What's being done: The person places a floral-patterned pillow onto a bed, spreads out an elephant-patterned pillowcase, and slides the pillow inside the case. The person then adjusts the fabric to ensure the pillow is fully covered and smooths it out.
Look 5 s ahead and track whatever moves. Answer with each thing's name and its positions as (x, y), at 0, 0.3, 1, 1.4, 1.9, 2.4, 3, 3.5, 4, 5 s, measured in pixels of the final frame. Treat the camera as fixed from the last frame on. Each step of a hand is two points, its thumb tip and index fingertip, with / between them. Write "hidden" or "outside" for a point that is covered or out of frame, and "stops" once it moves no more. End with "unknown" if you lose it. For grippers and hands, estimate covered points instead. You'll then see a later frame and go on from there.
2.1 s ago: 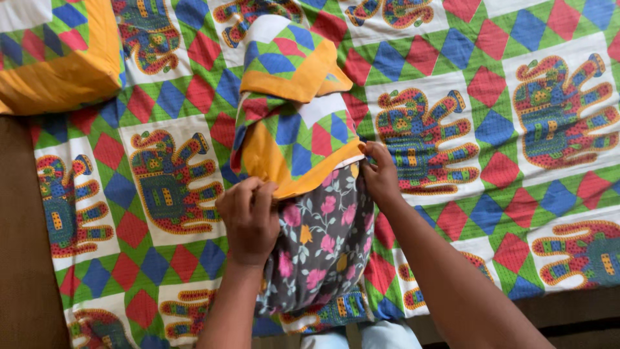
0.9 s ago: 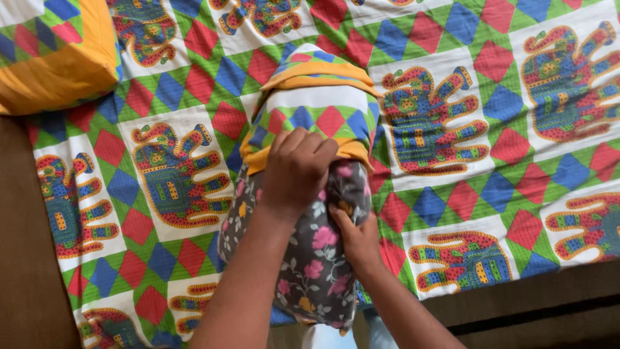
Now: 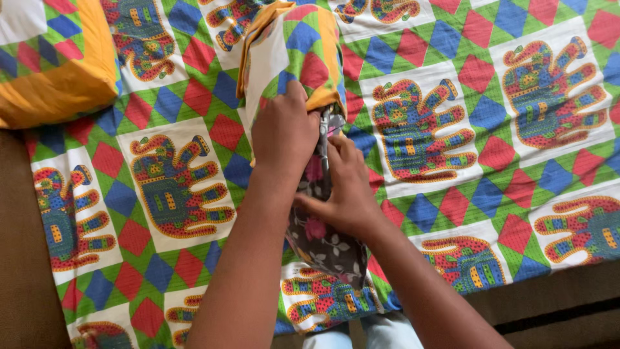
dark floral pillow: (325, 218) (316, 229) (308, 199) (316, 181) (336, 196) (342, 205) (353, 196) (366, 211) (372, 222) (359, 200)
elephant-patterned pillowcase with yellow border: (293, 63) (307, 71) (300, 79) (295, 64) (295, 88) (296, 104) (299, 95) (310, 108) (313, 114) (324, 115)
left hand: (313, 113)/(298, 101) (338, 125)/(342, 119) (257, 156)/(256, 147) (270, 127)/(268, 126) (271, 199)/(271, 191) (317, 166)/(309, 156) (314, 166)/(309, 168) (346, 186)/(331, 174) (387, 138)/(387, 129) (290, 193)/(285, 185)
right hand: (296, 198)/(319, 141) (295, 195)/(307, 157) (352, 169)/(349, 165) (349, 178)/(331, 170) (365, 191)/(363, 180) (335, 213)/(345, 182) (314, 216)/(322, 173) (345, 207)/(350, 177) (386, 181)/(392, 160) (333, 246)/(343, 216)

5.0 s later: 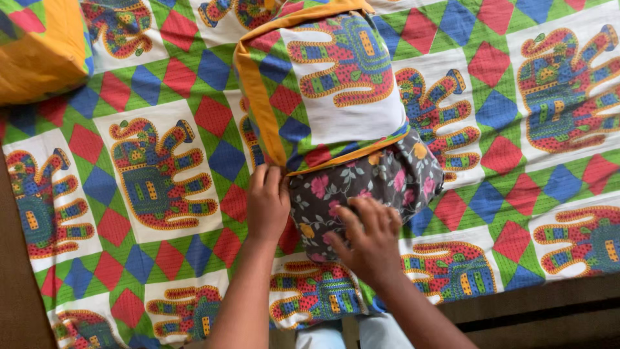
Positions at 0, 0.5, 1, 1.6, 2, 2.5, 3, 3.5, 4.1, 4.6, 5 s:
dark floral pillow: (358, 189) (370, 180) (351, 184) (345, 215) (334, 208) (355, 295) outside outside outside outside outside
elephant-patterned pillowcase with yellow border: (325, 92) (319, 94) (309, 91) (316, 100) (311, 90) (297, 146) (328, 231) (269, 287) outside outside outside
left hand: (284, 177)/(279, 169) (285, 183)/(282, 184) (277, 187)/(276, 187) (292, 202)/(270, 188) (262, 184)/(262, 184) (162, 260)/(198, 232) outside outside outside outside outside
right hand: (327, 236)/(339, 206) (336, 197)/(330, 181) (308, 191)/(311, 165) (394, 164)/(408, 134) (400, 135)/(402, 126) (443, 161)/(431, 137) (487, 249)/(456, 244) (517, 244)/(488, 232) outside/(475, 305) outside/(396, 300) unknown

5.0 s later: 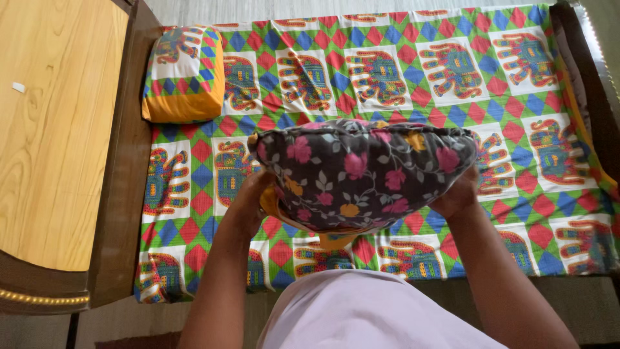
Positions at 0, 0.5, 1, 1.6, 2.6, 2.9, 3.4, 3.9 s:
dark floral pillow: (363, 173) (357, 186) (345, 193) (363, 182) (376, 182) (372, 183) (373, 178) (377, 185)
elephant-patterned pillowcase with yellow border: (325, 231) (294, 200) (318, 235) (321, 224) (361, 231) stops
left hand: (278, 170)/(288, 175) (305, 189)/(288, 172) (293, 191)/(295, 182) (312, 185)/(306, 177) (359, 234)/(356, 227) (333, 246)/(326, 236) (339, 222)/(325, 218) (353, 215)/(331, 205)
right hand: (442, 146)/(413, 137) (412, 182)/(420, 168) (417, 185)/(427, 176) (335, 256)/(330, 224) (381, 238)/(388, 231) (392, 230)/(391, 216) (402, 215)/(410, 194) (380, 217)/(396, 220)

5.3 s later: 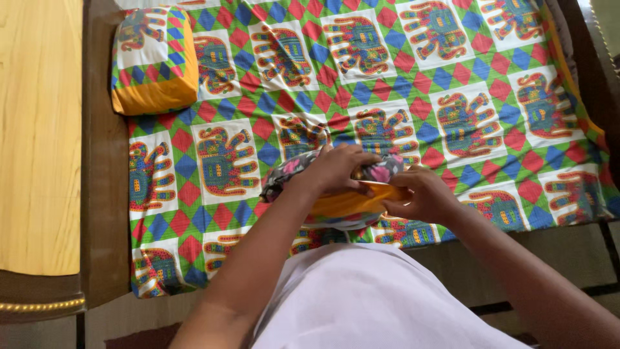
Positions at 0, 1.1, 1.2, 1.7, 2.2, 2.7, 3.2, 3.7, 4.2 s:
dark floral pillow: (329, 173) (327, 195) (337, 193) (339, 195) (354, 196) (341, 193) (314, 183) (326, 185) (318, 180)
elephant-patterned pillowcase with yellow border: (344, 207) (370, 218) (362, 221) (358, 231) (337, 231) (343, 233) (340, 211) (336, 208) (320, 206)
left hand: (364, 193)/(380, 159) (381, 228)/(391, 183) (368, 209)/(364, 174) (309, 188)/(300, 187) (308, 183)/(299, 180) (282, 183)/(282, 174) (283, 172)/(280, 176) (264, 168)/(259, 179) (253, 171)/(252, 166)
right hand: (386, 206)/(398, 195) (391, 189)/(396, 181) (403, 185)/(402, 180) (366, 164)/(377, 144) (316, 228)/(319, 194) (309, 230)/(315, 207) (319, 192)/(311, 177) (409, 190)/(402, 181) (385, 181)/(396, 162)

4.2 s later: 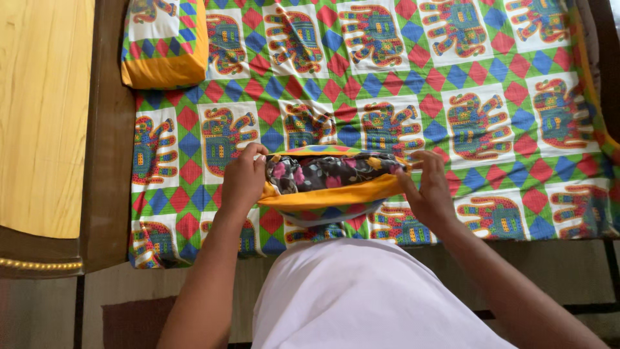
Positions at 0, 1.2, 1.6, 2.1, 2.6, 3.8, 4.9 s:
dark floral pillow: (329, 173) (321, 172) (305, 133) (271, 112) (305, 128) (292, 161) (231, 195)
elephant-patterned pillowcase with yellow border: (329, 199) (328, 206) (317, 171) (322, 142) (310, 179) (288, 190) (259, 186)
left hand: (265, 158)/(265, 153) (234, 153)/(203, 165) (204, 116)/(171, 135) (208, 114)/(169, 136) (211, 106)/(172, 140) (208, 153)/(184, 171) (300, 166)/(314, 167)
right hand: (398, 179)/(412, 161) (419, 132)/(453, 131) (430, 91)/(469, 90) (423, 83)/(473, 81) (408, 82)/(438, 84) (335, 184)/(344, 146) (308, 176)/(305, 166)

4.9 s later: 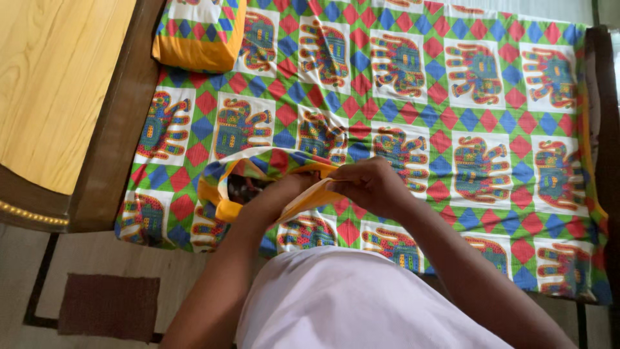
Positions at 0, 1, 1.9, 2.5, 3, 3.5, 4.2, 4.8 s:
elephant-patterned pillowcase with yellow border: (276, 184) (282, 181) (297, 192) (284, 193) (282, 182) (280, 172) (282, 176) (275, 163)
left hand: (319, 175)/(330, 178) (212, 168)/(220, 166) (246, 196)/(249, 189) (253, 155)/(261, 163) (250, 134)/(255, 141) (246, 125)/(239, 124) (243, 180)/(244, 181) (238, 171)/(235, 170)
right hand: (331, 185)/(329, 175) (321, 142)/(321, 146) (344, 160)/(341, 173) (309, 166)/(319, 140) (302, 128)/(310, 139) (309, 122)/(309, 123) (312, 179)/(317, 176) (302, 167)/(306, 161)

